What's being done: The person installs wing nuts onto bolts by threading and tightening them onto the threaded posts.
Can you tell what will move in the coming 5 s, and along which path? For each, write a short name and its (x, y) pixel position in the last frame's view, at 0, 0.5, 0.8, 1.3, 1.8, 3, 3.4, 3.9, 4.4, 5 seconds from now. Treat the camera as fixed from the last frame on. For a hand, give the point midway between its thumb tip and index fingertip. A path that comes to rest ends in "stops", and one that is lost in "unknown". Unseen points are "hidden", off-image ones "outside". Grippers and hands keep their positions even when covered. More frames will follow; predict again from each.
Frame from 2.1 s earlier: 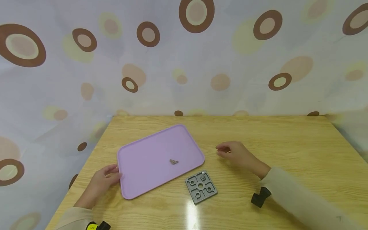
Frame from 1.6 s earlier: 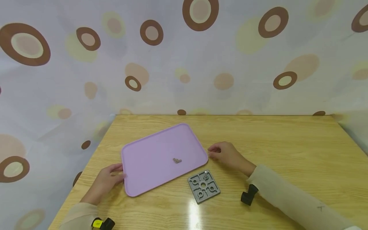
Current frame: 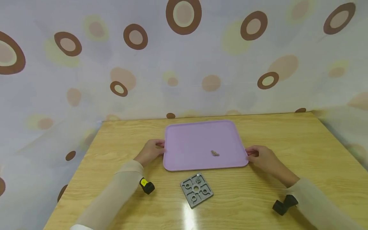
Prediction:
purple plastic tray: (204, 145) (208, 140) (207, 136) stops
metal wing nut: (214, 154) (214, 154) (214, 154) (214, 154) (214, 154) (214, 154) (217, 144) (216, 145) (216, 146) (215, 151)
left hand: (171, 145) (176, 139) (176, 136) (176, 135) (177, 134) (195, 181) (200, 186) stops
right hand: (247, 153) (250, 148) (249, 143) (250, 143) (250, 143) (224, 146) (222, 146) stops

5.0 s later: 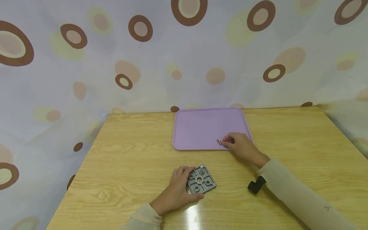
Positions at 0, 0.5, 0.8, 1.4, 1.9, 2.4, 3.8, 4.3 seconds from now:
metal wing nut: (220, 142) (218, 143) (205, 158) (201, 165) stops
right hand: (225, 142) (223, 142) (211, 154) (207, 161) (207, 161) (208, 163) (204, 164) (203, 165)

